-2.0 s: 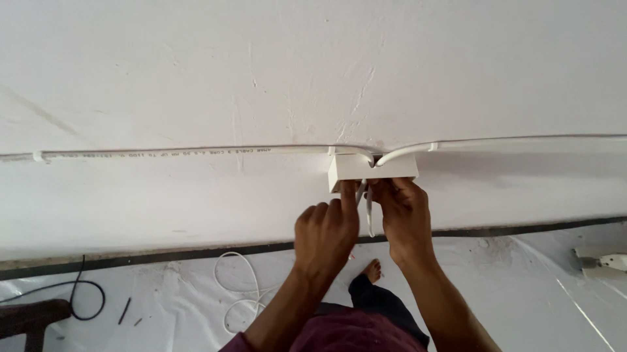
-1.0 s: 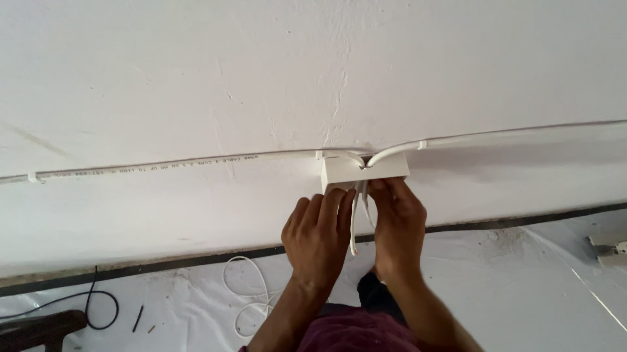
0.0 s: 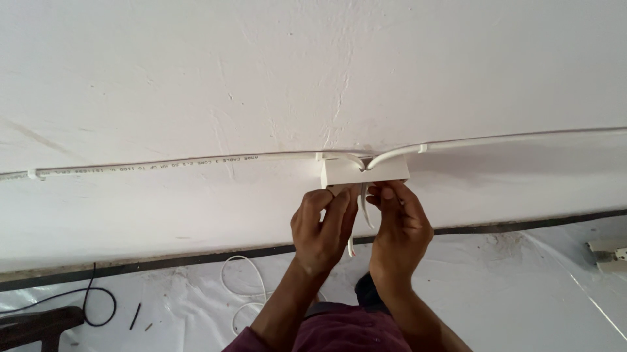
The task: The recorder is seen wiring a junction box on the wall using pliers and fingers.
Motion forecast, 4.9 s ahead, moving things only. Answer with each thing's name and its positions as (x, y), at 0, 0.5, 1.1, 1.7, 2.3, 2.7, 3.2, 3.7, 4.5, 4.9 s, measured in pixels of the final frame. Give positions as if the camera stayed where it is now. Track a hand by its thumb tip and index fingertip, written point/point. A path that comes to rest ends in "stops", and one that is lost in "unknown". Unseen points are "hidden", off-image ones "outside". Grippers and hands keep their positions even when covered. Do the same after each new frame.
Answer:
white cable tie: (362, 188) (377, 188) (374, 182) (374, 188) (367, 183) (370, 183) (377, 195) (404, 194) (366, 195) (360, 182)
left hand: (352, 188)/(345, 189) (371, 205)/(366, 194) (359, 195)/(362, 182) (361, 197)/(362, 185) (361, 201)/(365, 182) (359, 205)/(365, 185) (361, 195)/(365, 183) (368, 201)/(360, 193) (338, 184)/(352, 175) (324, 172)/(336, 161)
right hand: (389, 190)/(384, 176) (395, 196)/(385, 179) (393, 189)/(381, 176) (391, 188)/(379, 177) (380, 190)/(376, 178) (384, 200)/(378, 186) (396, 206)/(398, 199) (432, 199)/(433, 200) (381, 209)/(378, 194) (375, 190)/(383, 191)

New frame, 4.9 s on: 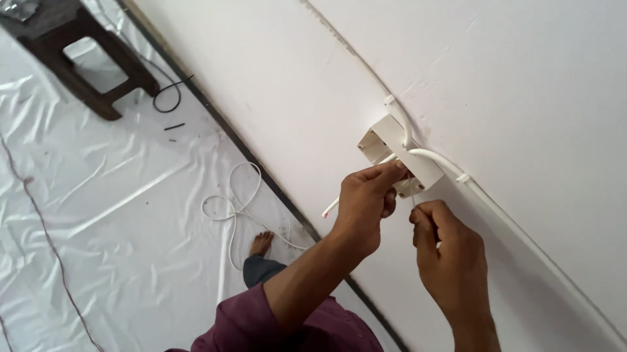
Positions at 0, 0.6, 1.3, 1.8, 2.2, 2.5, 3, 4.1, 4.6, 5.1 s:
white cable tie: (412, 199) (419, 177) (412, 206) (395, 230) (392, 231) (388, 231) (380, 235) (436, 217) (428, 150) (422, 128)
left hand: (400, 168)/(412, 173) (412, 169)/(424, 181) (396, 210)/(398, 208) (385, 232)/(380, 223) (379, 236)/(382, 230) (381, 232)/(382, 225) (370, 237)/(365, 231) (430, 219)/(434, 212) (417, 152)/(426, 144) (410, 134)/(417, 126)
right hand: (417, 213)/(418, 222) (434, 205)/(433, 208) (414, 200)/(431, 203) (400, 227)/(416, 225) (400, 226)/(418, 227) (399, 219)/(419, 227) (394, 269)/(419, 277) unknown

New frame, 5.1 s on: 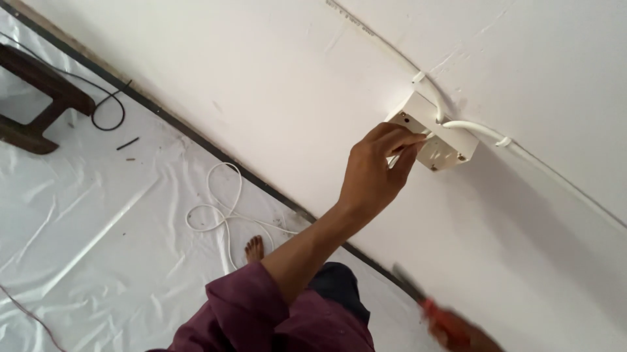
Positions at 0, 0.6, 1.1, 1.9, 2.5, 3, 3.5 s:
red-handled pliers: (427, 307) (443, 193) (437, 161) (442, 160) (442, 174) (447, 176) (446, 186)
white cable tie: (427, 138) (406, 115) (405, 118) (416, 127) (413, 131) (417, 132) (420, 139)
left hand: (415, 146)/(421, 136) (396, 123)/(398, 116) (393, 125)/(395, 121) (403, 143)/(414, 139) (412, 149)/(412, 145) (411, 152)/(420, 146) (415, 160)/(417, 157)
right hand: (440, 322)/(432, 299) (449, 258)/(429, 209) (455, 208)/(443, 191) (453, 196)/(445, 190) (451, 200)/(441, 189) (462, 204)/(448, 191) (450, 204)/(438, 209)

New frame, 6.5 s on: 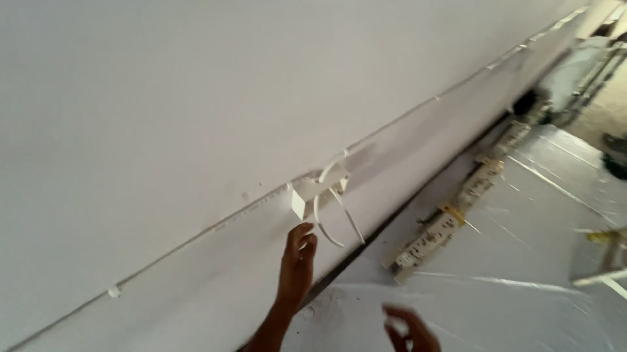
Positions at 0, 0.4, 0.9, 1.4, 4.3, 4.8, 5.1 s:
short white cable end: (321, 227) (314, 205) (332, 183) (324, 193) (330, 150) stops
long white cable end: (349, 215) (333, 193) (351, 178) (371, 179) (349, 144) stops
left hand: (312, 239)/(310, 228) (325, 229)/(329, 226) (349, 196)/(350, 195) (325, 204)/(319, 202) (314, 216)/(311, 212) unknown

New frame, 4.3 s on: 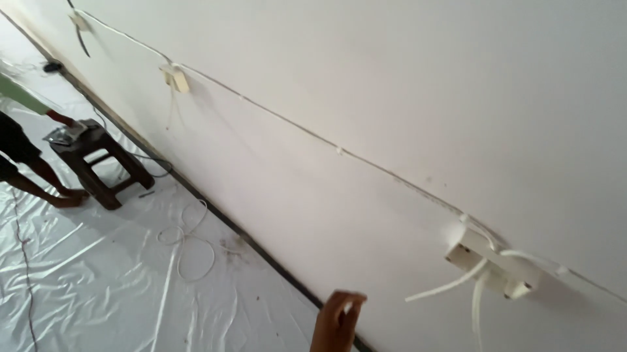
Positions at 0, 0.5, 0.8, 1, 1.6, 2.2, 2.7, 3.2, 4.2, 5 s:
white cable tie: hidden hidden hidden (361, 324) (384, 250) (378, 250) (387, 247) (387, 250) (386, 250) (393, 257)
short white cable end: (451, 285) (451, 285) (451, 285) (451, 285) (372, 252) (351, 264) (331, 275) stops

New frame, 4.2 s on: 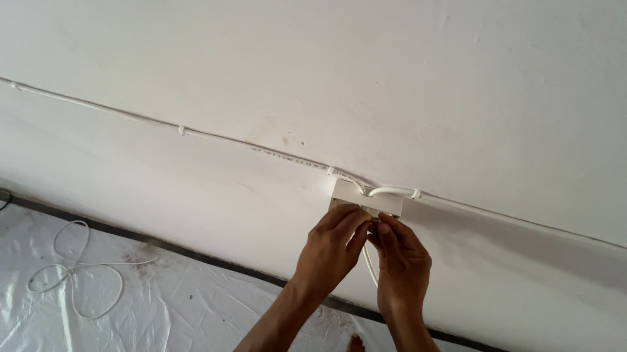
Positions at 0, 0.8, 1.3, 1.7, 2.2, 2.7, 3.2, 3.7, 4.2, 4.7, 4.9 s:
white cable tie: (374, 219) (380, 223) (398, 227) (401, 221) (395, 221) (401, 227) (397, 237) (395, 239) (338, 214) (307, 218) (307, 222)
left hand: (368, 224)/(367, 215) (370, 229)/(373, 215) (364, 218)/(357, 213) (371, 209)/(372, 205) (370, 208)/(373, 210) (376, 212)/(383, 216) (371, 222)/(375, 224) (366, 222)/(374, 229) (320, 204)/(329, 215) (311, 201)/(316, 212) (319, 207)/(319, 217)
right hand: (386, 227)/(380, 215) (392, 232)/(391, 226) (422, 240)/(421, 238) (430, 236)/(430, 234) (431, 238)/(429, 237) (403, 236)/(411, 230) (404, 245)/(407, 240) (401, 254)/(405, 254) (342, 221)/(346, 215) (302, 228)/(304, 226) (294, 231)/(296, 225)

